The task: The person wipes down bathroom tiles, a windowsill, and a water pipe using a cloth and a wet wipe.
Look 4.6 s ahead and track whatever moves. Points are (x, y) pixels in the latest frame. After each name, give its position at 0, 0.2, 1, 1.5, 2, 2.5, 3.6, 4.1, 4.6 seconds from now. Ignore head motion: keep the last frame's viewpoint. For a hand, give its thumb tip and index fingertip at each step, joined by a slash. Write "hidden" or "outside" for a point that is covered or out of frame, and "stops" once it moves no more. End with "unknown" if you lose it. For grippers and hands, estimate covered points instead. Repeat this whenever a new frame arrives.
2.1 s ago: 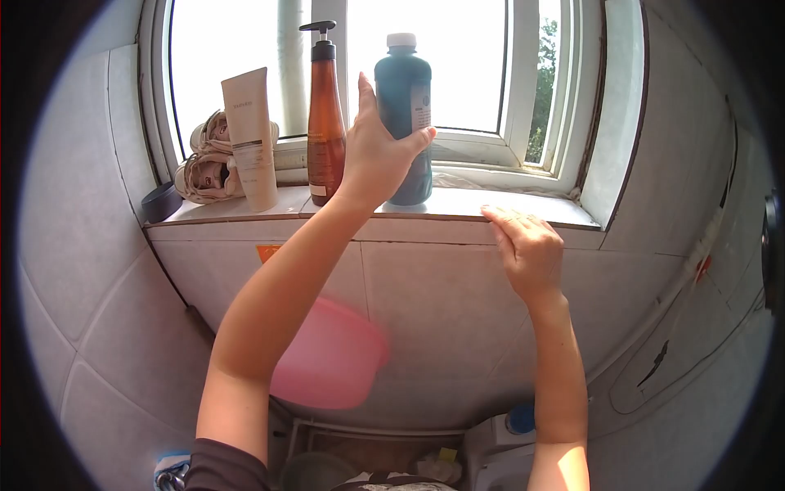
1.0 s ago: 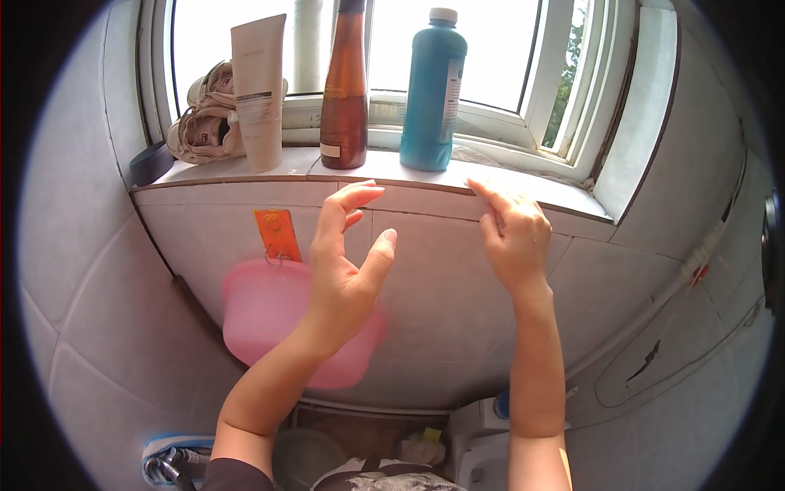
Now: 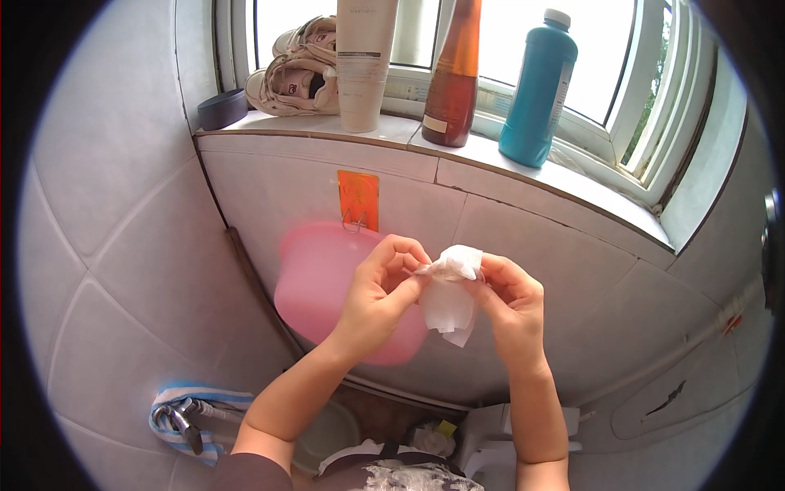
amber pump bottle: (455, 71) (455, 71) (457, 62) (339, 98) (223, 271) (232, 278) (216, 295) (213, 297) (211, 275)
white wet wipe: (450, 290) (447, 301) (517, 257) (498, 180) (425, 138) (407, 135) (427, 138) (430, 144) (460, 159)
left hand: (429, 275)/(428, 268) (424, 268)/(434, 263) (482, 95)/(446, 80) (369, 132)/(374, 118) (240, 301)/(242, 265) (253, 310)/(249, 275) (236, 323)/(231, 289) (235, 324)/(231, 291) (239, 308)/(231, 270)
right hand: (475, 279)/(469, 257) (473, 290)/(461, 263) (545, 276)/(534, 250) (521, 211)/(515, 174) (423, 152)/(434, 137) (410, 147)/(412, 138) (428, 152)/(435, 136) (431, 164)/(438, 139) (460, 169)/(470, 147)

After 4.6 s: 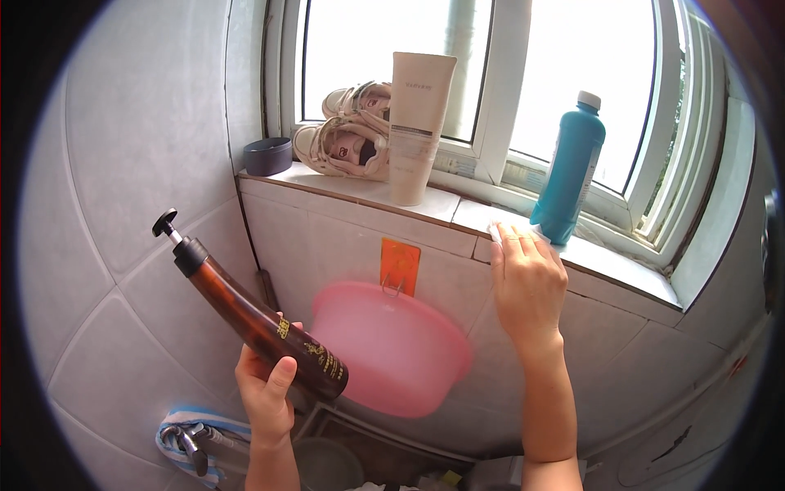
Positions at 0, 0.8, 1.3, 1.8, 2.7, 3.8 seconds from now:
amber pump bottle: (260, 322) (326, 317) (332, 337) (372, 169) (511, 143) (507, 147)
white wet wipe: (499, 232) (489, 222) (491, 229) (449, 219) hidden (461, 221)
left hand: (287, 356)/(276, 316) (358, 360)/(340, 317) (364, 383)/(349, 345) (415, 243)/(394, 196) (528, 171)/(495, 154) (426, 189)/(378, 154)
right hand: (499, 241)/(508, 221) (489, 237)/(491, 218) (499, 247)/(495, 223) (463, 244)/(462, 213) unknown

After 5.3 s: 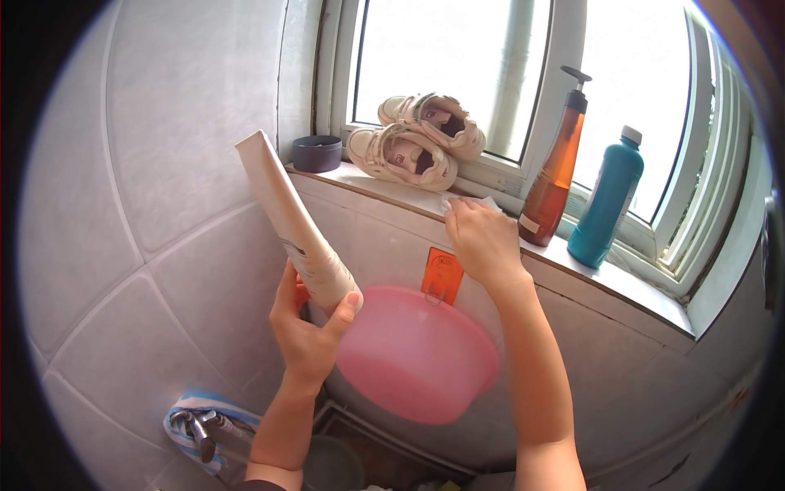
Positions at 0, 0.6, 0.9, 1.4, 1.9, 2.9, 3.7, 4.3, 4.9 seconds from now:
cream squeeze tube: (298, 227) (279, 246) (263, 256) (337, 194) (481, 137) (502, 153) stops
white wet wipe: (466, 204) (438, 204) (464, 224) (477, 215) (505, 233) (555, 283) (659, 340) (684, 353) hidden
left hand: (351, 295)/(307, 251) (331, 305)/(288, 266) (317, 313)/(274, 273) (379, 271)/(334, 223) (489, 208)/(454, 167) (482, 254)/(497, 222) (465, 264)/(500, 232) (454, 256)/(496, 229) unknown
right hand: (455, 218)/(459, 214) (430, 217)/(432, 207) (454, 233)/(460, 223) (455, 229)/(467, 216) (486, 269)/(488, 239) (541, 308)/(546, 282) (641, 354)/(655, 338) (672, 362)/(687, 349) (692, 354)/(702, 342)

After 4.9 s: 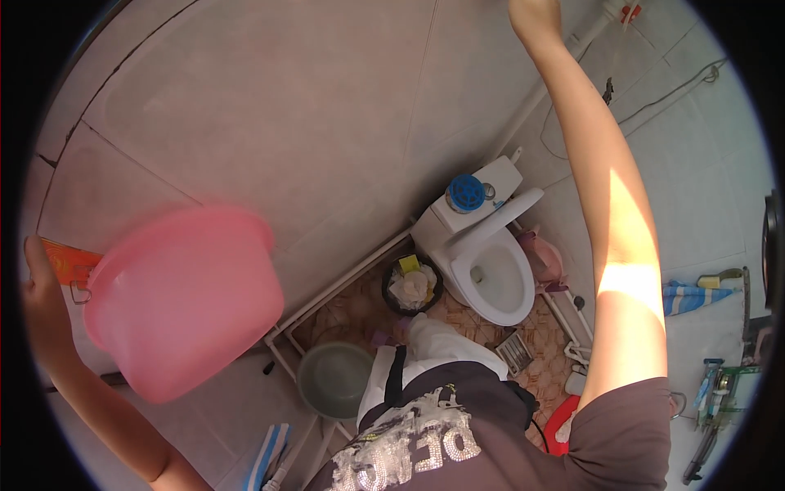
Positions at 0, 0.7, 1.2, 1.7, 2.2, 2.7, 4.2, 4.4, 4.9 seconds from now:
white wet wipe: hidden hidden outside outside outside outside (610, 70) (635, 80) (615, 64)
right hand: outside outside outside outside outside outside (613, 79)/(613, 70) (643, 88)/(636, 80) (624, 66)/(616, 61)

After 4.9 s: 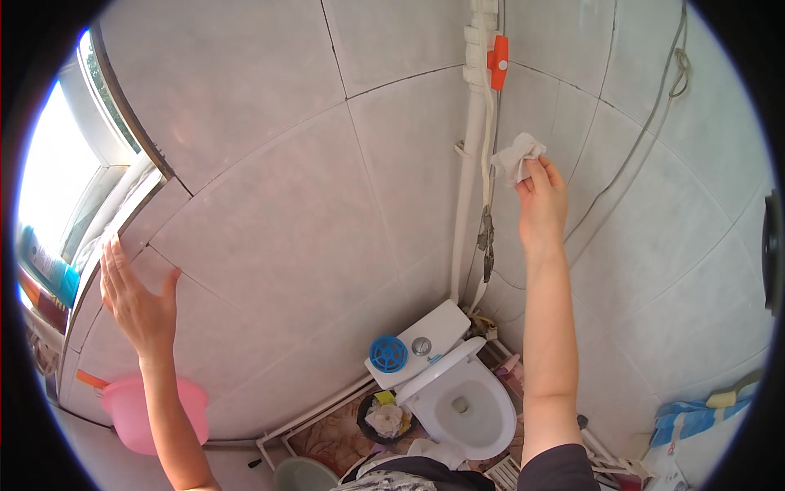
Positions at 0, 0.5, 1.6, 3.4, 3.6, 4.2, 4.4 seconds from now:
white wet wipe: (518, 158) (507, 142) (445, 124) (565, 424) (573, 439) (601, 382) (573, 360)
right hand: (531, 156)/(522, 152) (524, 140)/(516, 136) (459, 120)/(455, 120) (582, 429)/(581, 414) (588, 444)/(589, 429) (610, 385)/(609, 374) (583, 359)/(581, 354)

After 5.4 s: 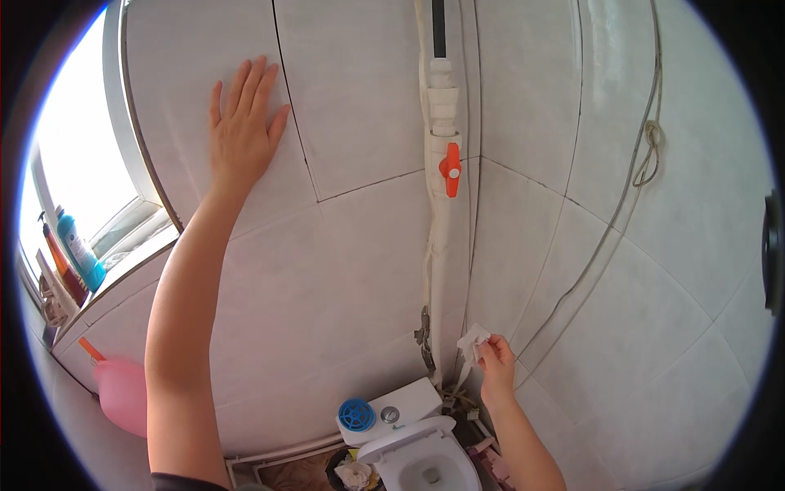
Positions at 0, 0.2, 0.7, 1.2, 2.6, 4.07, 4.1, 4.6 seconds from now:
white wet wipe: (473, 342) (468, 272) (465, 130) (461, 141) (467, 133) hidden hidden hidden
right hand: (483, 341)/(482, 338) (479, 274)/(477, 271) (486, 134)/(479, 128) (472, 140)/(461, 131) (473, 137)/(469, 131) (444, 130)/(442, 131) (442, 130)/(440, 130) (449, 136)/(449, 137)

